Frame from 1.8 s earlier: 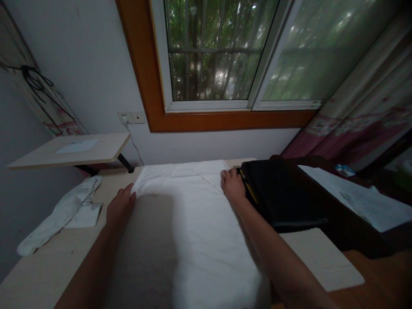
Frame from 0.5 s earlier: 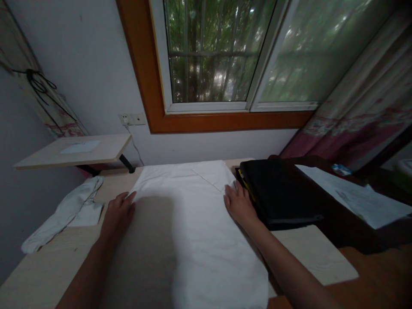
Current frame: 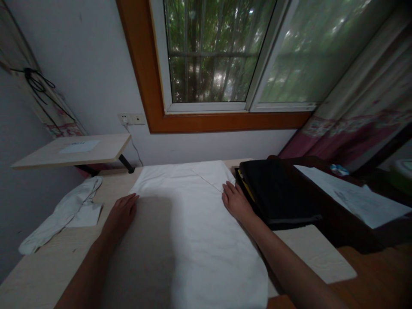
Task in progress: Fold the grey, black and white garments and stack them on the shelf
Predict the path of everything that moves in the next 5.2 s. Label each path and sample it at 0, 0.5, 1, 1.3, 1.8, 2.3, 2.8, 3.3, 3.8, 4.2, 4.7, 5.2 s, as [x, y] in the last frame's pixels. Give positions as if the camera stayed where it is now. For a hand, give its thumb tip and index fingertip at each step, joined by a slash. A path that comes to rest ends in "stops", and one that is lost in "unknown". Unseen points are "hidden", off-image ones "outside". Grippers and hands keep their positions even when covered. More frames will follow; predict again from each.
left hand: [135, 205]/[139, 197] [133, 205]/[136, 195] [134, 201]/[138, 193] [133, 199]/[137, 191] [134, 193]/[140, 184] [134, 187]/[140, 179] [136, 188]/[139, 180] [130, 214]/[126, 197] [127, 217]/[123, 202] stops
right hand: [225, 194]/[223, 186] [228, 194]/[227, 189] [227, 193]/[226, 186] [227, 191]/[226, 185] [223, 185]/[224, 177] [221, 179]/[223, 173] [222, 180]/[221, 176] [233, 208]/[233, 197] [232, 207]/[228, 203] [225, 214]/[224, 205] [247, 211]/[243, 205] [257, 211]/[251, 199]

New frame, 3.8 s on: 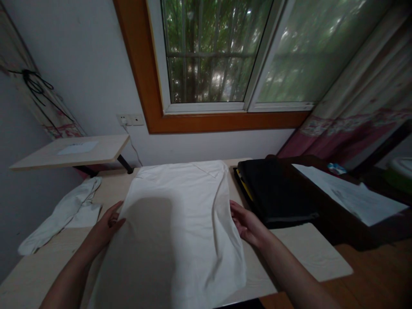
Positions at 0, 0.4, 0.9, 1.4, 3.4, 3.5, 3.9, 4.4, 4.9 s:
left hand: [125, 217]/[121, 203] [126, 217]/[122, 204] [123, 218]/[122, 204] [124, 218]/[121, 203] [102, 252]/[107, 228] unknown
right hand: [230, 206]/[226, 202] [223, 213]/[221, 204] [244, 210]/[240, 204] [254, 209]/[249, 198] [232, 225]/[228, 210] [230, 224]/[226, 208] [189, 205]/[191, 191] [216, 196]/[218, 186] [225, 199]/[227, 190]

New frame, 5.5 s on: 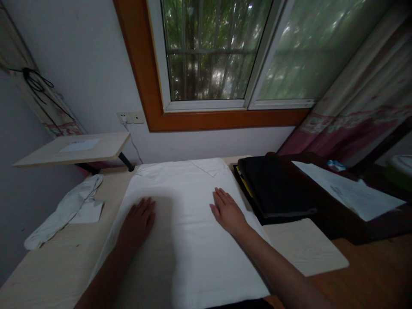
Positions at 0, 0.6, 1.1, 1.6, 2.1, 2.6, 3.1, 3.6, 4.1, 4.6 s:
left hand: [153, 215]/[155, 203] [160, 227]/[169, 215] [141, 226]/[149, 213] [139, 226]/[146, 213] stops
right hand: [214, 205]/[213, 193] [213, 219]/[203, 210] [233, 215]/[224, 208] [244, 218]/[234, 210] [237, 217]/[231, 208] [186, 207]/[186, 195] [163, 192]/[165, 181] [192, 186]/[194, 177] [224, 203]/[221, 194] [240, 219]/[230, 208]

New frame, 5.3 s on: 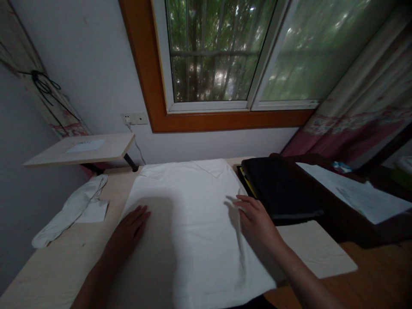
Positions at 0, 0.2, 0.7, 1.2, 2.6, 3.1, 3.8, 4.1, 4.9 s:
white shirt: [184, 229] [184, 228] [184, 228] [183, 228] [173, 229] [173, 229] [172, 229] stops
left hand: [144, 225]/[150, 213] [143, 225]/[149, 213] [144, 225]/[150, 213] [143, 225]/[150, 212] [144, 225]/[150, 213] [139, 222]/[145, 212] [160, 226]/[162, 224] [186, 239]/[182, 238] [207, 259]/[196, 260]
right hand: [242, 211]/[234, 206] [250, 210]/[241, 203] [245, 219]/[238, 205] [250, 225]/[238, 209] [215, 190]/[211, 189] [223, 189]/[223, 181] [223, 190]/[220, 184] [224, 187]/[222, 180] [213, 164]/[216, 164]

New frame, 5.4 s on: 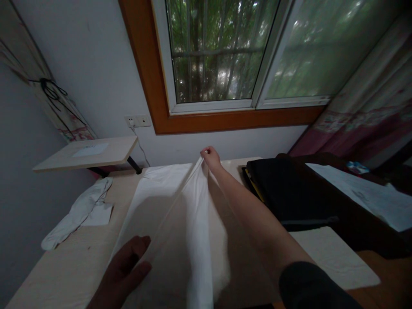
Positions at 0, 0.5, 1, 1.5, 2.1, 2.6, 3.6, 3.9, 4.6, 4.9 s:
white shirt: [169, 230] [157, 232] [160, 231] [201, 234] [206, 237] [206, 236] [207, 232] [205, 232] [202, 236] [202, 236]
right hand: [202, 153]/[202, 151] [176, 189]/[172, 182] [191, 195]/[188, 185] [223, 192]/[219, 185] [205, 224]/[201, 221] [195, 256]/[193, 246] [185, 276]/[179, 275] [172, 281]/[170, 282] [165, 304]/[150, 307] [200, 215]/[193, 207]

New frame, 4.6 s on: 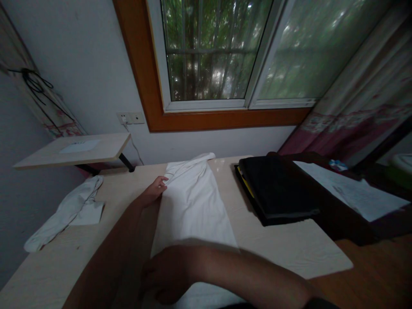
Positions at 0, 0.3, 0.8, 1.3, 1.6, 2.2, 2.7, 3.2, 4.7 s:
left hand: [167, 186]/[168, 181] [167, 198]/[163, 186] [163, 233]/[161, 207] [161, 239]/[167, 215] [153, 267]/[166, 238] [153, 270]/[160, 256] [175, 200]/[177, 195] [168, 217]/[169, 218] [170, 182]/[169, 173]
right hand: [158, 297]/[143, 301] [193, 211]/[187, 204] [214, 195]/[215, 188] [218, 202]/[215, 199] [228, 217]/[224, 220] [226, 221]/[225, 219] [214, 190]/[212, 184] [213, 206]/[211, 206] [214, 204]/[208, 195]

